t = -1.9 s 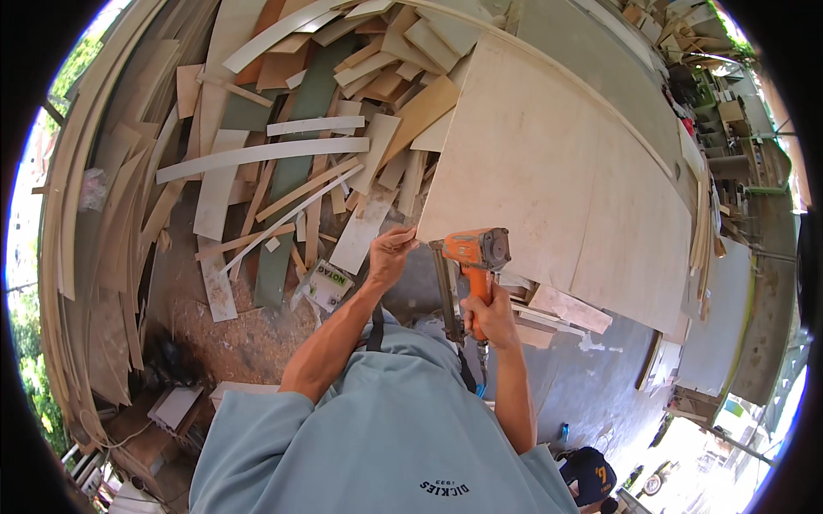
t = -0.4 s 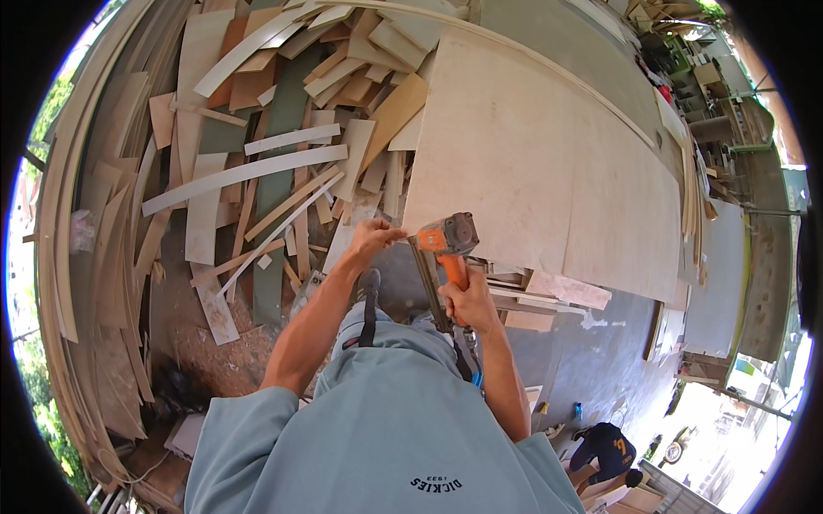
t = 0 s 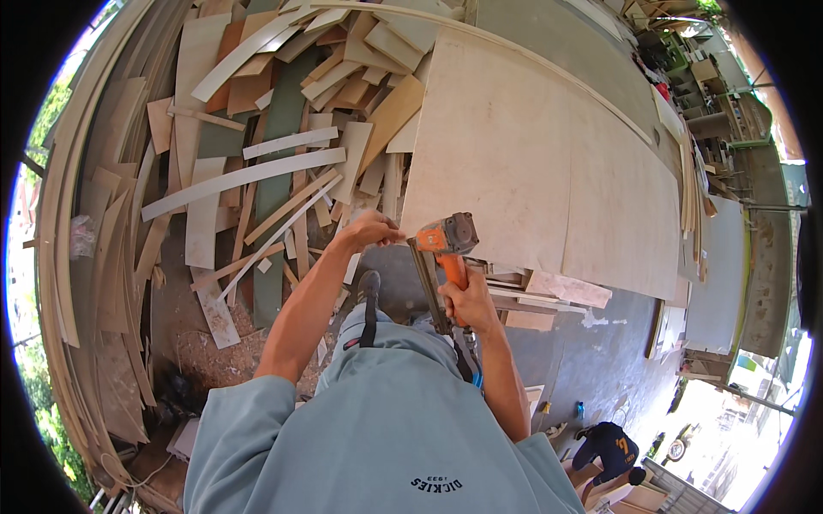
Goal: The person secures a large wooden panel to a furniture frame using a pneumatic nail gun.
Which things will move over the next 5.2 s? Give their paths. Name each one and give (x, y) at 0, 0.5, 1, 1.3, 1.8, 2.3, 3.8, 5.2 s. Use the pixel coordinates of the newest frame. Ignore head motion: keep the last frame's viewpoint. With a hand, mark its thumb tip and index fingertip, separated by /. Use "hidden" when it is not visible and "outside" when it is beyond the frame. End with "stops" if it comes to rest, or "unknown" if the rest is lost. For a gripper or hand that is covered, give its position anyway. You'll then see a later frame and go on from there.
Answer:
orange pneumatic nail gun: (445, 247) (447, 247) (447, 248) (449, 248) (449, 248) (449, 248) (500, 278) (496, 261)
left hand: (404, 235)/(396, 239) (404, 237)/(396, 239) (405, 236)/(395, 240) (403, 237)/(394, 241) (402, 237)/(393, 241) (402, 237)/(394, 240) (403, 251)/(402, 238) (421, 224)/(432, 238)
right hand: (443, 286)/(440, 275) (445, 286)/(440, 274) (445, 286)/(442, 274) (445, 287)/(443, 271) (446, 287)/(443, 270) (448, 287)/(442, 271) (488, 311)/(486, 293) (495, 298)/(488, 279)

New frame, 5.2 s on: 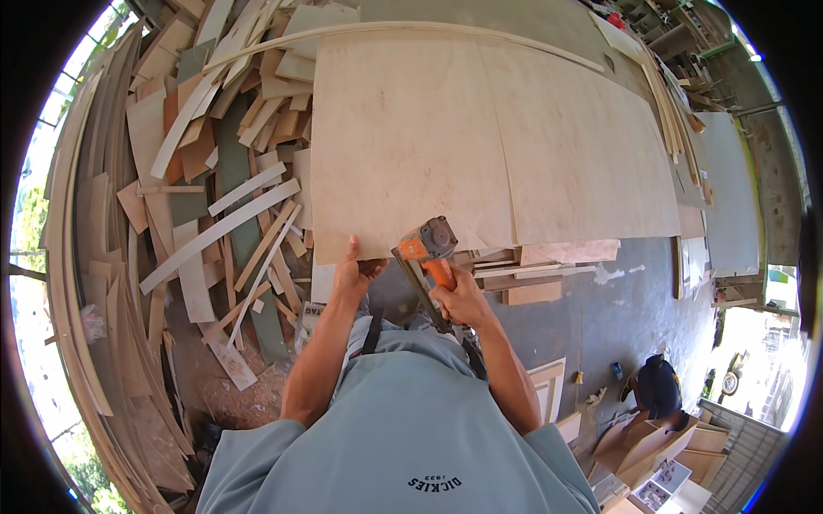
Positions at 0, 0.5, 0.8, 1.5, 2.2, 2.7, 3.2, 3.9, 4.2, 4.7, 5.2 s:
orange pneumatic nail gun: (428, 251) (427, 251) (426, 250) (430, 249) (485, 251) (487, 250) (486, 249) (490, 249) (488, 246) (526, 276) (550, 314)
left hand: (351, 235)/(373, 244) (352, 237)/(371, 247) (352, 237)/(371, 247) (349, 237)/(368, 247) (427, 242)/(427, 248) (428, 243)/(427, 249) (428, 243)/(426, 247) (424, 242)/(423, 247) (423, 243)/(421, 247) (428, 243)/(428, 249) (480, 234)/(474, 231)
right hand: (434, 290)/(427, 271) (433, 289)/(425, 271) (432, 287)/(424, 269) (436, 287)/(428, 270) (485, 287)/(481, 274) (489, 286)/(484, 274) (488, 285)/(481, 270) (492, 284)/(488, 278) (491, 283)/(483, 269) (519, 308)/(517, 291) (537, 334)/(542, 334)

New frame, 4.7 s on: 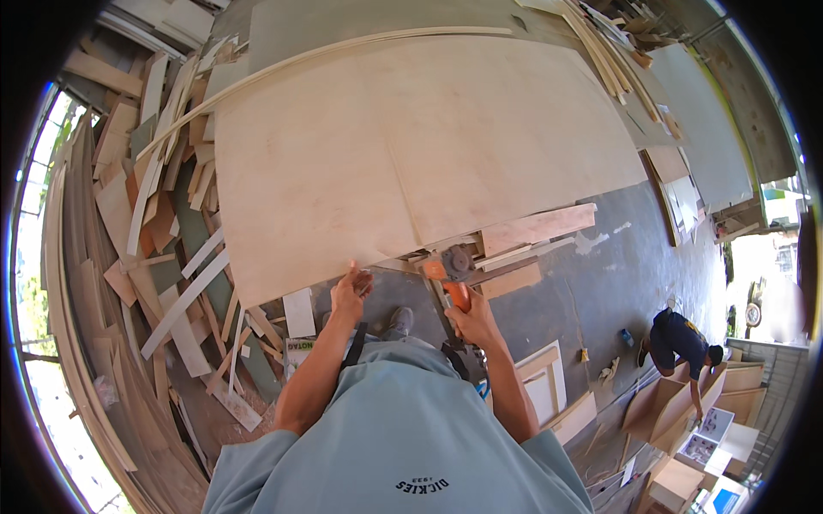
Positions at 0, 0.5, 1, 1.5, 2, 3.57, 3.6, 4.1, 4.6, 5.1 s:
orange pneumatic nail gun: (451, 274) (509, 304) (532, 277) (549, 253) (499, 247) (482, 253) (481, 253) (473, 258) (467, 260) (463, 268)
left hand: (354, 263)/(360, 268) (407, 240)/(403, 239) (404, 250)/(399, 243) (409, 251)/(406, 244) (409, 250)/(405, 244) (415, 250)/(406, 244) stops
right hand: (448, 310)/(447, 291) (498, 327)/(505, 326) (524, 299)/(529, 298) (541, 274)/(543, 270) (505, 269)/(508, 262) (485, 276)/(488, 270) (485, 276)/(488, 270) (479, 280)/(483, 275) (475, 282)/(478, 273) (473, 287)/(476, 276)

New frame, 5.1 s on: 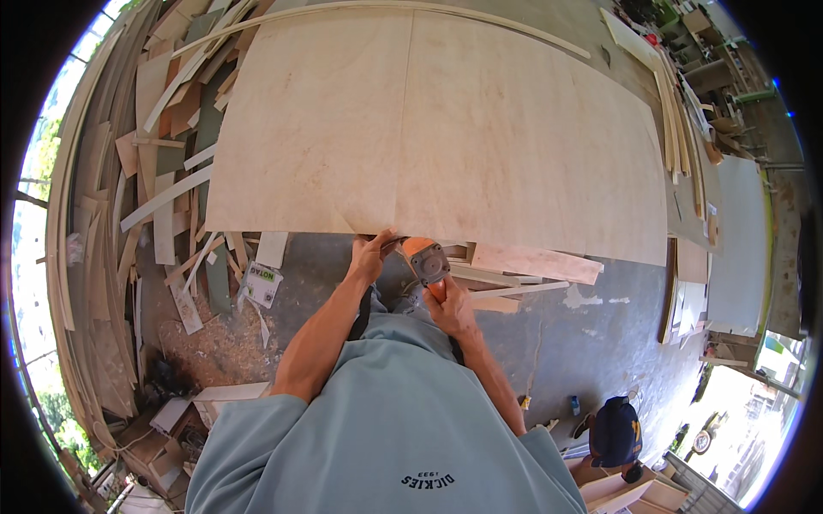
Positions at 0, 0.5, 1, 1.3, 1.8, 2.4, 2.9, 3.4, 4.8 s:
orange pneumatic nail gun: (426, 267) (420, 271) (416, 269) (445, 275) (450, 240) (470, 272) (465, 274) (463, 268) (440, 237)
left hand: (392, 229)/(389, 225) (392, 230)/(389, 225) (392, 231)/(389, 225) (392, 230)/(391, 223) (395, 232)/(391, 222) (403, 242)/(389, 226) (404, 243)/(391, 229) (401, 244)/(394, 232) (400, 233)/(394, 234)
right hand: (426, 291)/(436, 282) (424, 293)/(435, 288) (422, 293)/(432, 285) (444, 298)/(451, 286) (448, 273)/(448, 261) (464, 304)/(469, 297) (464, 307)/(468, 302) (462, 302)/(466, 295) (440, 274)/(441, 265)

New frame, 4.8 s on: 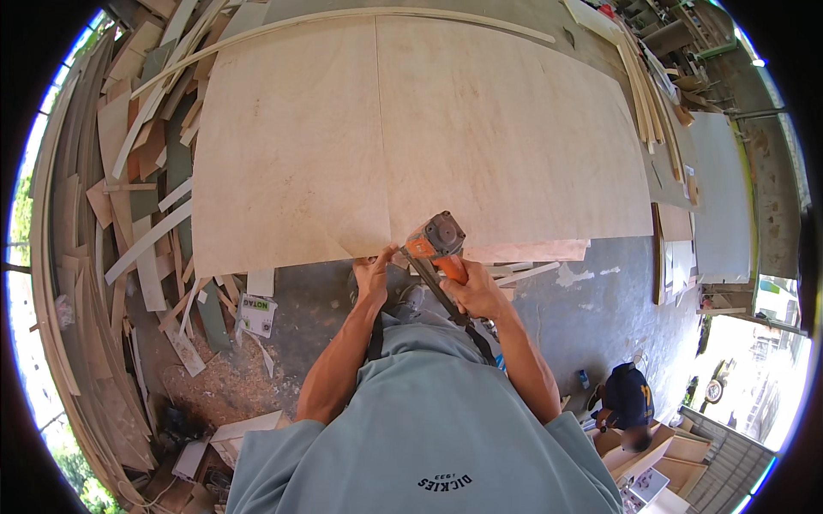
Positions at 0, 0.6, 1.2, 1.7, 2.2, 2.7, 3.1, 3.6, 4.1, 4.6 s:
orange pneumatic nail gun: (437, 247) (441, 246) (468, 264) (540, 341) (578, 354) (592, 333) (597, 308) (595, 301) (600, 290) (596, 246)
left hand: (394, 246)/(388, 248) (389, 247)/(385, 246) (385, 252)/(387, 250) (458, 268)/(462, 262) (511, 238)/(508, 225) (513, 233)/(516, 224) (514, 237)/(521, 228) (523, 232)/(523, 225) stops
right hand: (443, 283)/(442, 273) (448, 281)/(445, 271) (468, 299)/(471, 284) (524, 352)/(528, 346) (569, 367)/(568, 364) (586, 348)/(585, 341) (590, 324)/(588, 319) (589, 318)/(587, 311) (594, 310)/(591, 303) (596, 270)/(591, 264)

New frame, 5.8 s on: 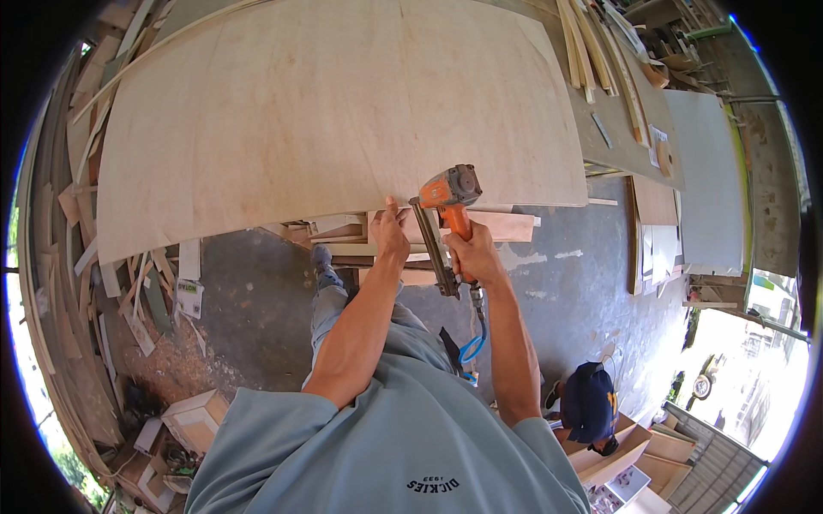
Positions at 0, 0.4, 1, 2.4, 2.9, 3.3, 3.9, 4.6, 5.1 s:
orange pneumatic nail gun: (447, 203) (448, 204) (466, 220) (432, 214) (434, 214) (437, 217) (441, 219) (415, 220) (422, 222)
left hand: (388, 198)/(394, 203) (389, 197)/(395, 203) (364, 200)/(376, 198) (274, 204)/(283, 211) (283, 210)/(293, 217) (287, 211)/(298, 218) (294, 211)/(304, 219) (301, 220)/(308, 222) (321, 235)/(317, 224)
right hand: (448, 236)/(446, 234) (447, 236)/(445, 232) (462, 251)/(463, 251) (430, 248)/(429, 243) (434, 250)/(437, 250) (438, 254)/(436, 245) (442, 255)/(440, 249) (426, 260)/(417, 243) (432, 261)/(422, 244)

